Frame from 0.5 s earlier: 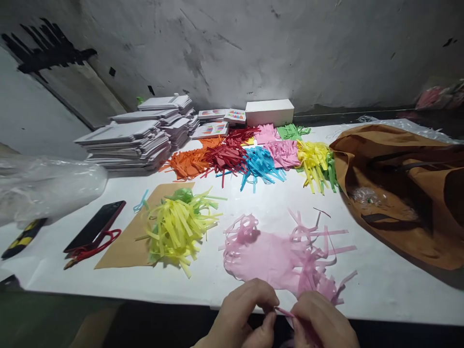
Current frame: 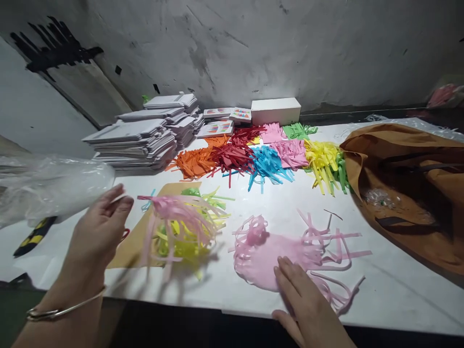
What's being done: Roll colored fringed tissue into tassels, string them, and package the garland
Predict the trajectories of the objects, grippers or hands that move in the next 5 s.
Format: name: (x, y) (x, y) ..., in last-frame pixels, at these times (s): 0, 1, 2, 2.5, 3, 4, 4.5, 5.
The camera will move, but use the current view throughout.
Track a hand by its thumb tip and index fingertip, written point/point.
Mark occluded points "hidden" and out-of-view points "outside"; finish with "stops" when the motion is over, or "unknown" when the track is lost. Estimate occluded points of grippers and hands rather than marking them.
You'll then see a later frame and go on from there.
pink fringed tissue sheet: (284, 257) (282, 268) (277, 261) (273, 259) (282, 268) (286, 269) stops
left hand: (132, 196)/(129, 190) (278, 292)/(290, 288) (257, 260)/(258, 268) (247, 260)/(256, 248) (270, 277)/(278, 281) (277, 271)/(279, 270) (265, 270)/(269, 281) (266, 271)/(273, 278)
right hand: (278, 303)/(275, 272) (306, 298)/(289, 290) (298, 284)/(284, 270) (296, 284)/(282, 272) (304, 287)/(289, 279) (293, 274)/(287, 276) (302, 272)/(300, 276) (302, 267)/(295, 266)

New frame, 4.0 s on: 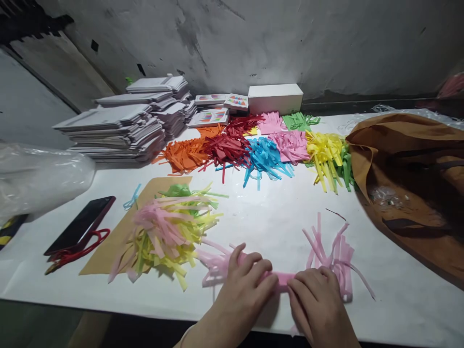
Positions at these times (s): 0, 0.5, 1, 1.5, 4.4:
pink fringed tissue sheet: (283, 279) (280, 283) (282, 282) (274, 284) hidden
left hand: (273, 279)/(275, 279) (259, 279)/(263, 291) (261, 280)/(268, 288) (269, 282)/(273, 289) unknown
right hand: (291, 284)/(284, 286) (301, 280)/(298, 284) (301, 276)/(294, 275) (284, 282)/(281, 296) unknown

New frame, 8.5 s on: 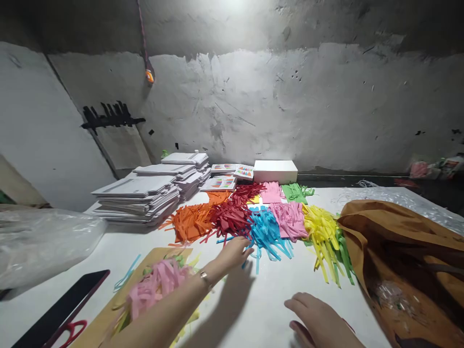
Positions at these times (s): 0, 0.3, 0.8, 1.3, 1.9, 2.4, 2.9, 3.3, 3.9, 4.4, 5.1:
brown fabric bag: (410, 271) (410, 271) (410, 271) (410, 271) (410, 271) (410, 271) (410, 271) (410, 271) (410, 271) (417, 280) (359, 239)
left hand: (253, 251)/(252, 250) (267, 238)/(266, 231) (227, 226)/(226, 220) (223, 225)/(225, 220) (224, 228)/(226, 224) (223, 232)/(222, 231) (262, 230)/(262, 225) (260, 219)/(260, 218) unknown
right hand: (301, 324)/(285, 314) (279, 317)/(271, 311) (259, 289)/(249, 287) (229, 226)/(233, 220) (222, 232)/(223, 226) (255, 228)/(253, 228) (267, 230)/(268, 225) (267, 225)/(269, 214) (292, 256)/(287, 246) outside (256, 232)/(257, 228)

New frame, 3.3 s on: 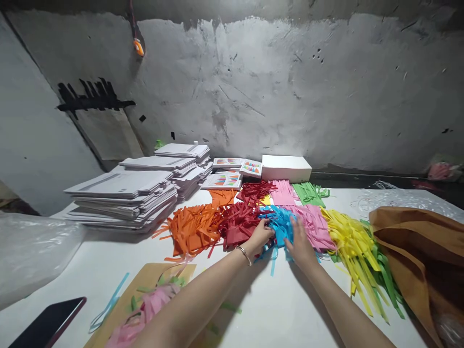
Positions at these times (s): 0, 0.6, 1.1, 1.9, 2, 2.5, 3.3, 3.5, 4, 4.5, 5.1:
brown fabric bag: (424, 271) (424, 271) (452, 300) (446, 282) stops
right hand: (287, 233)/(289, 220) (342, 290)/(335, 276) outside (276, 244)/(277, 239) (275, 237)/(277, 231) (285, 235)/(287, 232) (289, 231)/(291, 229) (291, 233)/(293, 230) (295, 240)/(289, 234) (294, 242)/(290, 244) (292, 246)/(290, 242)

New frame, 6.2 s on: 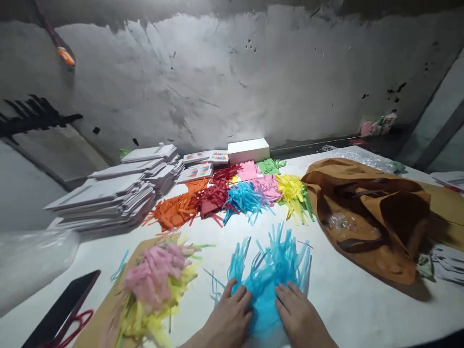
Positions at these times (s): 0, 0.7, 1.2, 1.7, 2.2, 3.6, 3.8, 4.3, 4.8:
blue fringed tissue sheet: (266, 288) (264, 318) (273, 319) (265, 321) (261, 312) (264, 316) (263, 316) (256, 322) (264, 320)
left hand: (257, 327)/(251, 316) outside/(267, 318) outside/(263, 319) outside/(264, 339) (243, 311)/(244, 322) (252, 322)/(259, 318) (248, 308)/(253, 318) (204, 345)/(214, 310) (247, 326)/(252, 330)
right hand: (285, 307)/(272, 303) outside/(276, 325) (297, 292)/(302, 269) outside/(271, 343) (272, 302)/(277, 313) (278, 324)/(269, 321) (281, 339)/(267, 333) (282, 336)/(270, 334) (281, 319)/(277, 323)

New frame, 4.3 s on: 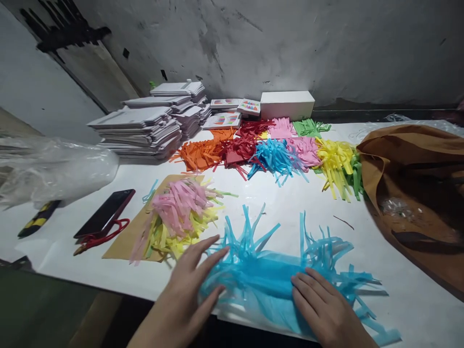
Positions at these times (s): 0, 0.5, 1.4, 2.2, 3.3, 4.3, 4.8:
left hand: (221, 280)/(234, 254) (263, 275)/(267, 280) (268, 273)/(271, 278) (272, 275)/(273, 277) (267, 271)/(272, 276) stops
right hand: (306, 302)/(289, 292) (305, 284)/(297, 285) (286, 279)/(281, 281) (295, 278)/(288, 277) (294, 277)/(287, 277) (294, 277)/(287, 277) (294, 281)/(285, 279)

